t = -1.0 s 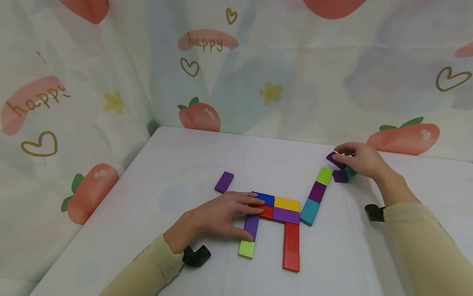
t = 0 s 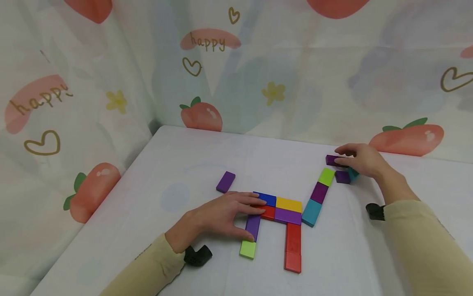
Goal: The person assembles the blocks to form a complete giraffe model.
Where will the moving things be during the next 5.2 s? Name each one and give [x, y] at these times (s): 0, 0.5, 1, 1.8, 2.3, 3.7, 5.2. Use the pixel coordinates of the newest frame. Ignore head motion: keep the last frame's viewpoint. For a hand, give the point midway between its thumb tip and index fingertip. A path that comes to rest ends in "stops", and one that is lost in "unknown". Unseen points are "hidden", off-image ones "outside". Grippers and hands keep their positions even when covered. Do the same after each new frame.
right hand: [343, 156] [345, 159] [341, 155] [338, 157] [339, 159] [340, 159] [353, 172]

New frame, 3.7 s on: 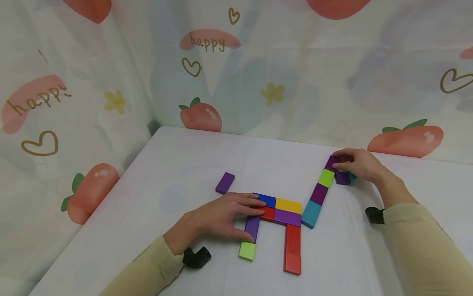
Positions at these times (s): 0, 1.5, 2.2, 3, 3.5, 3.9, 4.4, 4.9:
small purple cube: [342, 178] [342, 178] [344, 173] [341, 152] [340, 154] stops
right hand: [340, 160] [353, 173] [351, 172] [348, 151] [347, 152] [350, 154] stops

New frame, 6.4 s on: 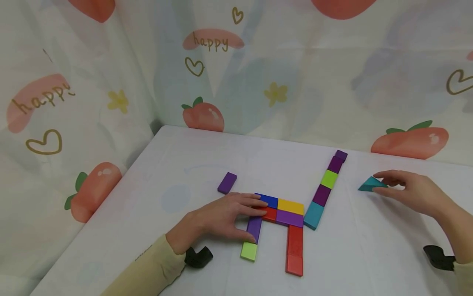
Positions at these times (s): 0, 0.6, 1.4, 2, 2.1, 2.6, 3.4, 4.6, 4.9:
teal triangular block: [372, 184] [370, 185] [363, 166] [356, 163] stops
right hand: [380, 183] [373, 182] [370, 163] [363, 161] [363, 161] [363, 160] [370, 160] [334, 181] [316, 198]

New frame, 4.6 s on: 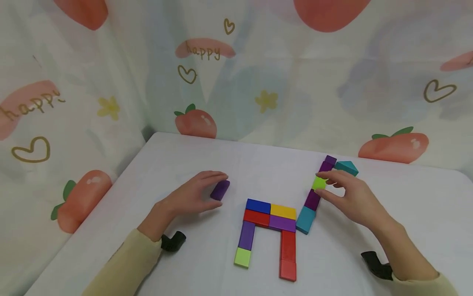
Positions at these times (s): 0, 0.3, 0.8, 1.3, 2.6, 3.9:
violet flat rectangular block: [220, 190] [220, 190] [220, 190] [221, 188] [226, 195] [229, 202]
left hand: [232, 191] [232, 190] [231, 190] [230, 190] [233, 198] [237, 205]
right hand: [324, 185] [307, 202] [296, 225] [296, 231] stops

